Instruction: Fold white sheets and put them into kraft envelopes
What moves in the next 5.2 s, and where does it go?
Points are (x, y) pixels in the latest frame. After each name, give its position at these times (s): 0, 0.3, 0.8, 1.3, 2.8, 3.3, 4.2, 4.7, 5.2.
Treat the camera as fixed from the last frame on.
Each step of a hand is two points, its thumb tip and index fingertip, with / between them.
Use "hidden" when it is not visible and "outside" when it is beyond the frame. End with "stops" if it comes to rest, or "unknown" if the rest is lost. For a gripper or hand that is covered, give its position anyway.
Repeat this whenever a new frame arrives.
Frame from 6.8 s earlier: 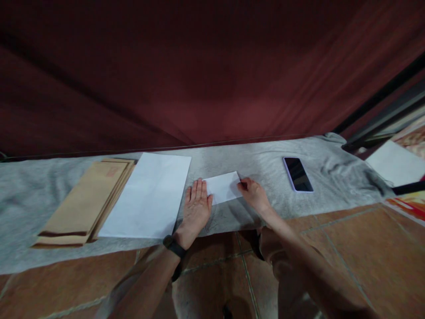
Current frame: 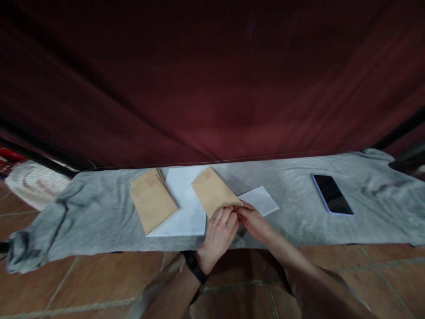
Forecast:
folded white sheet: (258, 203) (258, 203) (258, 203) (258, 203) (258, 203) (258, 203) (260, 202) (258, 203) (269, 180)
single kraft envelope: (216, 194) (222, 217) (224, 220) (226, 213) (235, 225) (234, 221) (219, 207) (217, 206) (215, 204)
left hand: (235, 221)/(238, 218) (231, 229)/(225, 190) (232, 245)/(236, 204) (232, 231)/(235, 199) (233, 239)/(249, 217) (222, 230)/(235, 205) (215, 217)/(218, 191) (214, 219)/(215, 190) (213, 219)/(212, 188)
right hand: (234, 210)/(231, 207) (248, 216)/(237, 206) (249, 213)/(242, 205) (252, 205)/(245, 198) unknown

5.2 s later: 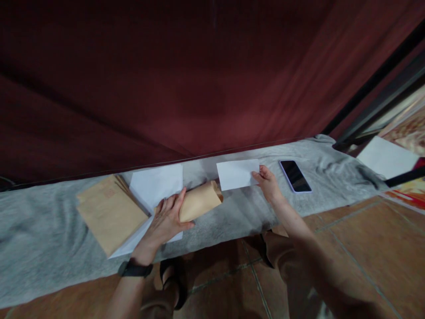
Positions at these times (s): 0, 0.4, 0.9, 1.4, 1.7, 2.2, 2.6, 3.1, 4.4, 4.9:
folded white sheet: (239, 174) (231, 182) (231, 188) (228, 189) (228, 190) (230, 188) (228, 186) hidden hidden hidden
single kraft envelope: (191, 205) (188, 203) (186, 201) (193, 200) (197, 202) (200, 201) (201, 201) (202, 200) (211, 181) (211, 184)
left hand: (191, 221)/(185, 189) (190, 218)/(182, 187) (188, 215)/(180, 186) (194, 216)/(187, 186) (198, 217)/(192, 187) (200, 218)/(196, 187) (202, 217)/(198, 187) (203, 216)/(199, 187) (206, 202)/(191, 182) (210, 199)/(201, 197)
right hand: (252, 173)/(254, 173) (245, 178)/(245, 180) (244, 184)/(246, 185) (232, 189)/(230, 192) (225, 196)/(223, 199) (227, 195)/(227, 199) (226, 197)/(225, 203) (226, 199)/(224, 203) (232, 190)/(231, 189) (230, 193)/(229, 189)

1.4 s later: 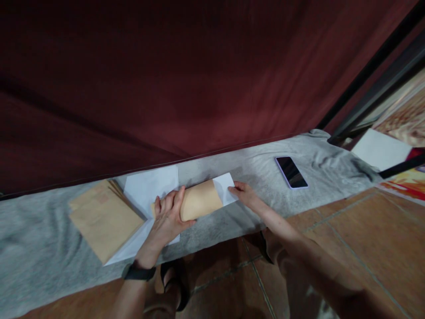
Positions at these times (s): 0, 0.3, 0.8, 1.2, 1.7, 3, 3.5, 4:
single kraft envelope: (189, 202) (194, 203) (196, 203) (198, 202) (198, 201) (207, 181) (207, 184) (209, 185)
left hand: (191, 218)/(182, 187) (195, 218)/(187, 188) (198, 219)/(191, 188) (199, 218)/(193, 188) (200, 217)/(195, 188) (202, 203)/(186, 184) (206, 199)/(197, 198) (214, 201)/(208, 196)
right hand: (228, 189)/(227, 191) (222, 196)/(220, 199) (224, 194)/(224, 198) (223, 197)/(222, 202) (223, 199)/(221, 203) (228, 189)/(227, 189) (226, 193)/(225, 189) (230, 195)/(228, 190)

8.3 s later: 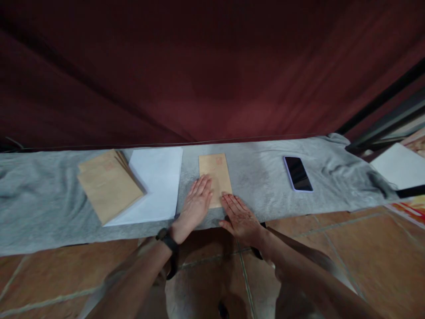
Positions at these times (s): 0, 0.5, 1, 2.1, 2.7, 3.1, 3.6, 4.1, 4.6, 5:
left hand: (213, 196)/(213, 181) (223, 165)/(224, 156) (226, 187)/(230, 177) (229, 229)/(223, 201) (227, 231)/(227, 205) (229, 235)/(225, 206) (228, 231)/(225, 204) (229, 233)/(225, 205) (229, 234)/(226, 205) (226, 230)/(223, 207)
right hand: (220, 223)/(221, 200) (220, 224)/(221, 200) (222, 219)/(221, 200) (218, 205)/(213, 190) (222, 186)/(221, 173) (213, 191)/(207, 182) (213, 183)/(208, 173) (208, 180)/(205, 170) (210, 187)/(206, 175) (213, 203)/(209, 186)

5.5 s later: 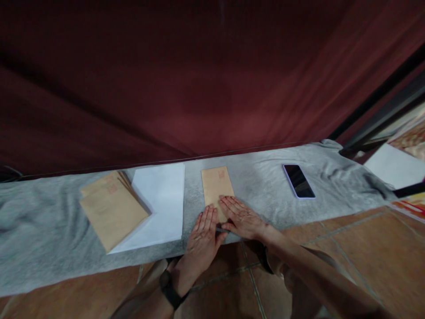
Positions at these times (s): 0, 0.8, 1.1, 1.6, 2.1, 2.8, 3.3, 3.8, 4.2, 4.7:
single kraft envelope: (218, 193) (219, 195) (219, 193) (219, 194) (222, 176) (221, 188) (226, 200) stops
left hand: (225, 234)/(218, 210) (220, 200)/(217, 188) (224, 213)/(221, 199) (211, 205)/(203, 196) (212, 198)/(215, 194) (219, 208)/(216, 196) (222, 218)/(212, 200) (221, 219)/(208, 199) (218, 218)/(208, 200) (215, 220)/(209, 200)
right hand: (223, 228)/(219, 204) (222, 230)/(219, 207) (222, 228)/(219, 208) (221, 224)/(219, 207) (232, 202)/(226, 189) (242, 188)/(236, 182) (230, 188)/(228, 175) (219, 190)/(218, 177) (215, 203)/(211, 189) (217, 221)/(210, 204)

